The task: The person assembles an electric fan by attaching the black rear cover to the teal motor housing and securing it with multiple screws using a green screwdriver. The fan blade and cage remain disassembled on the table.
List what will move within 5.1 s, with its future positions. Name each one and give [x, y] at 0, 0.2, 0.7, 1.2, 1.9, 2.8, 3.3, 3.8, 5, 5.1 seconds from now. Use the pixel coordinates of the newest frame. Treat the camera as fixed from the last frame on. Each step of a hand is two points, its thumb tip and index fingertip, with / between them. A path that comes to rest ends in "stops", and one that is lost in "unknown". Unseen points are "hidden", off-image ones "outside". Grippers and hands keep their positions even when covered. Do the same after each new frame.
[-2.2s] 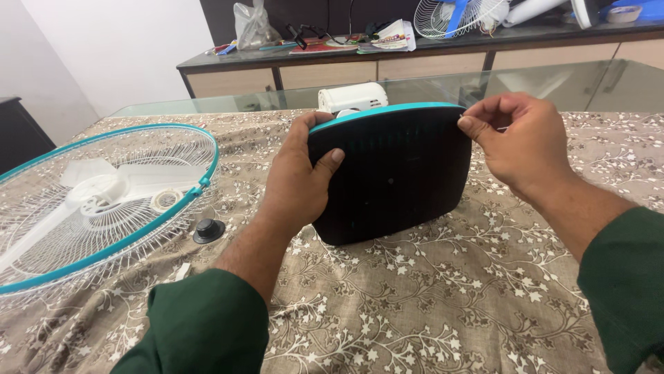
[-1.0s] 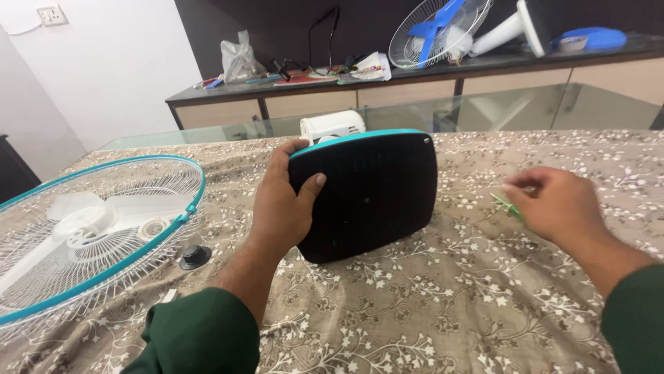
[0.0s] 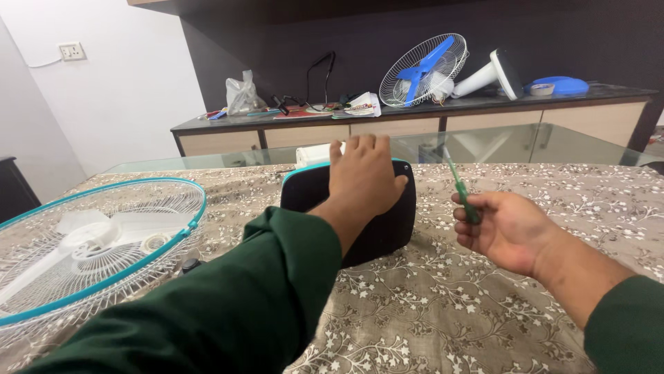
green screwdriver: [462, 191] [453, 178] [444, 184] [437, 183] [430, 181] [425, 179] [422, 179] [436, 190] [462, 206] [499, 229]
left hand: [400, 181]/[380, 146] [403, 178]/[387, 161] [404, 174]/[385, 162] [403, 174]/[384, 162] [402, 176]/[384, 162] [398, 171]/[385, 163] [401, 175]/[384, 162] [400, 172]/[384, 162] [400, 180]/[385, 166] [402, 181]/[390, 156]
right hand: [471, 193]/[457, 203] [456, 191]/[446, 203] [437, 191]/[433, 176] [434, 191]/[430, 179] [435, 186]/[441, 183] [431, 175]/[437, 186] [427, 179]/[436, 183] [426, 178]/[433, 183] [458, 190]/[452, 199] [487, 202]/[483, 210]

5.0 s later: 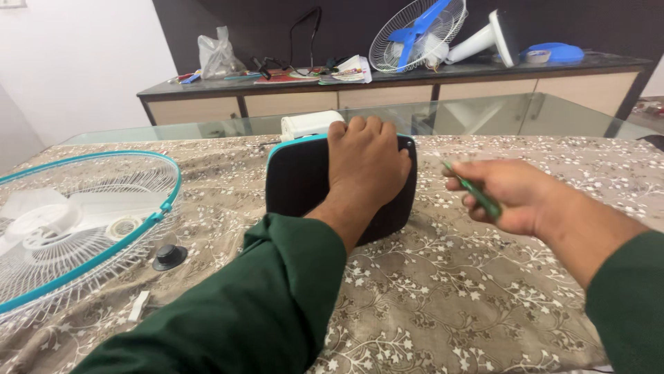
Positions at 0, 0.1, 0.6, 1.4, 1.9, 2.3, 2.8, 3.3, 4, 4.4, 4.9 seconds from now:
green screwdriver: [469, 187] [509, 212] [593, 227] [592, 221] [579, 239] [569, 240] [554, 243] [534, 246] stops
left hand: [402, 157]/[385, 141] [405, 159]/[392, 129] [493, 251]/[488, 243] [506, 245]/[498, 238] [462, 257]/[453, 254] [401, 270]/[396, 255] [347, 269]/[336, 269] [282, 268]/[268, 220] [277, 265]/[272, 227] stops
right hand: [463, 169]/[455, 178] [493, 182]/[487, 190] [557, 239]/[575, 235] [551, 240]/[567, 244] [546, 238]/[566, 223] [535, 243]/[507, 227] [514, 246]/[520, 239] [386, 267]/[387, 260] [290, 264]/[291, 263] [287, 260]/[298, 263] [289, 264]/[300, 263]

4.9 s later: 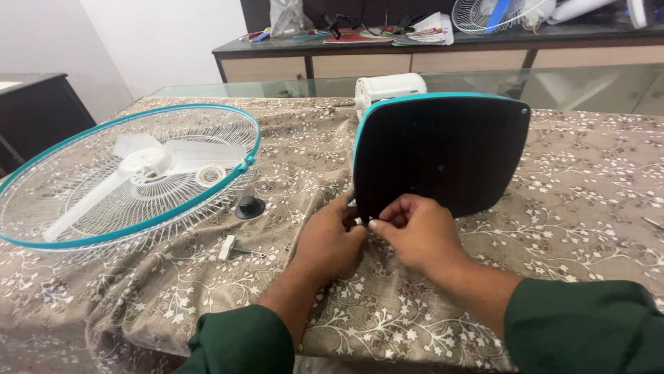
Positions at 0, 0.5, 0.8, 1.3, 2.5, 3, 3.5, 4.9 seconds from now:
green screwdriver: [656, 224] [656, 224] [656, 224] outside [391, 242] [390, 240] [394, 250] [400, 255]
left hand: [361, 228]/[356, 188] [370, 227]/[362, 190] [377, 220]/[370, 195] [372, 224]/[366, 199] [369, 223]/[356, 183] stops
right hand: [374, 225]/[384, 225] [502, 205]/[509, 198] [662, 230]/outside outside [401, 244]/[392, 254] [397, 239]/[397, 248] [392, 231]/[386, 244] [383, 231]/[383, 241]

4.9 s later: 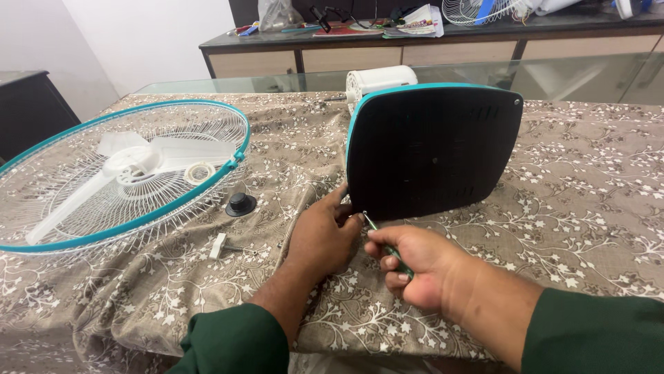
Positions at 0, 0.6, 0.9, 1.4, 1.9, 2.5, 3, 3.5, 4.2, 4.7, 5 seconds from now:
green screwdriver: [392, 250] [387, 247] [393, 250] [387, 239] [389, 245] [377, 223] [392, 239] [377, 221] [380, 225] [376, 222] [381, 228]
right hand: [376, 227]/[376, 237] [378, 225]/[376, 236] [379, 231]/[371, 240] [379, 224]/[373, 233] [380, 225]/[380, 235] [380, 227]/[380, 234] [380, 217]/[379, 229] [382, 226]/[389, 223] [380, 223]/[382, 227] stops

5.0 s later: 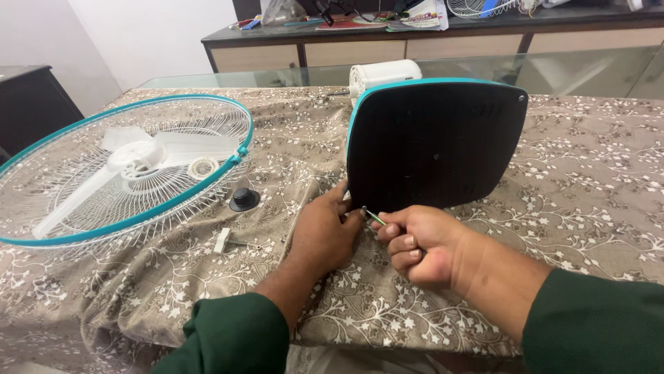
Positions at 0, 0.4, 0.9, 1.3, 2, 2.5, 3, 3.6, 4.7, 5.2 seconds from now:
green screwdriver: [383, 223] [421, 242] [660, 207] outside outside outside outside hidden hidden hidden
small silver screw: hidden hidden hidden hidden hidden hidden hidden [397, 140] [367, 111] [367, 111]
left hand: [361, 213]/[353, 180] [355, 214]/[345, 175] [368, 208]/[357, 184] [370, 212]/[349, 177] [375, 216]/[354, 193] [372, 213]/[351, 182] [372, 221]/[336, 173] [358, 140]/[340, 94] [358, 148]/[340, 103] [361, 209]/[341, 177]
right hand: [382, 214]/[382, 223] [405, 222]/[408, 231] [643, 213]/[652, 199] outside [638, 230]/[651, 225] [645, 231]/[659, 225] [633, 218]/[649, 212] [403, 149]/[409, 141] [376, 130]/[410, 127] [563, 182]/[584, 184]

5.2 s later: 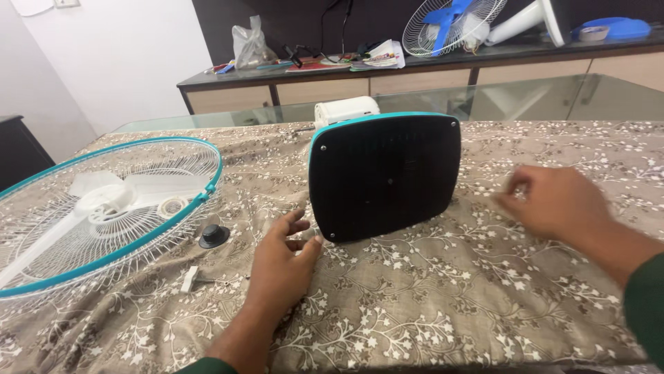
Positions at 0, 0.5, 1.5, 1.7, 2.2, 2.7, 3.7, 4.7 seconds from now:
green screwdriver: hidden hidden [358, 159] [345, 159] [350, 157] [347, 156] [353, 183] [350, 179]
left hand: [319, 238]/[301, 209] [320, 196]/[292, 167] [316, 152]/[310, 132] [317, 152]/[311, 131] [317, 153]/[312, 131] [318, 152]/[316, 136] [314, 154]/[313, 138] [318, 156]/[318, 136]
right hand: [497, 201]/[516, 202] [578, 214]/[594, 225] [348, 163]/[352, 159] [350, 162]/[354, 163] [350, 165]/[353, 157] [346, 162]/[351, 157] [335, 162]/[335, 173] [335, 156]/[332, 169]

